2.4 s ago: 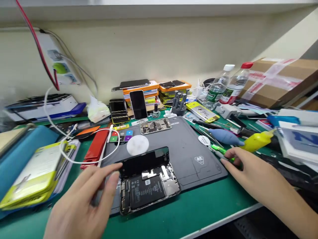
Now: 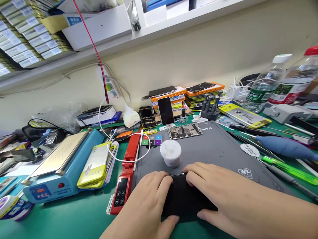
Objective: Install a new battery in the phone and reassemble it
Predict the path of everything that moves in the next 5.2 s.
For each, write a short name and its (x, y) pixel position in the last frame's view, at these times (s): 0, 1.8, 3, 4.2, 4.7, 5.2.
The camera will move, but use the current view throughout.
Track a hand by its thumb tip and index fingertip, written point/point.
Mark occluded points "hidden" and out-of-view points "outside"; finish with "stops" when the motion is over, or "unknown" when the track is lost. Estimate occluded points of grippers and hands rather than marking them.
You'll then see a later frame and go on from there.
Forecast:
black smartphone: (185, 197) (183, 192) (186, 165) (188, 161) stops
small white plastic jar: (171, 153) (135, 120) (135, 124) stops
left hand: (170, 214)/(175, 184) (141, 120)/(137, 115) (172, 143)/(207, 159) (174, 149)/(199, 156) (174, 149)/(204, 163) (174, 151)/(203, 164)
right hand: (201, 210)/(190, 191) (208, 206)/(184, 183) (206, 152)/(190, 120) (193, 138)/(200, 161) (198, 137)/(201, 162) (197, 139)/(197, 160)

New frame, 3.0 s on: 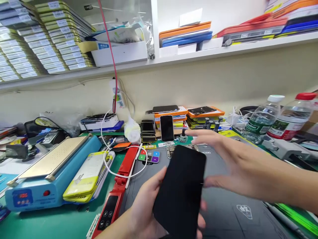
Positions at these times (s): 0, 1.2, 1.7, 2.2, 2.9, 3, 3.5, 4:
black smartphone: (181, 191) (183, 186) stops
left hand: (168, 164)/(202, 188) (170, 170)/(195, 183) (170, 171)/(200, 191) (170, 172)/(198, 193) (169, 173)/(196, 192) stops
right hand: (202, 181)/(188, 144) (190, 161)/(195, 188) (195, 162)/(196, 190) (194, 164)/(192, 187) stops

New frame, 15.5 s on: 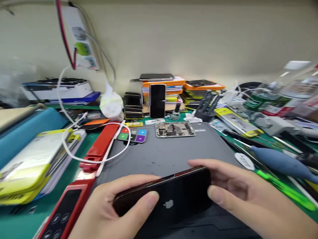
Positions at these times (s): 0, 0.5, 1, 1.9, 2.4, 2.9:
black smartphone: (166, 199) (172, 204) (176, 204) (173, 210) (176, 205) (172, 202)
right hand: (203, 181)/(191, 162) (201, 184)/(196, 189) (192, 193)/(187, 193) (177, 204)/(171, 203) (178, 205)/(174, 208) unknown

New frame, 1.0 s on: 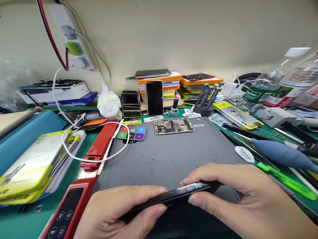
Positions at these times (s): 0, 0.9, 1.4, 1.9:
right hand: (187, 187)/(183, 188) (172, 199)/(167, 198) (173, 200)/(170, 202) unknown

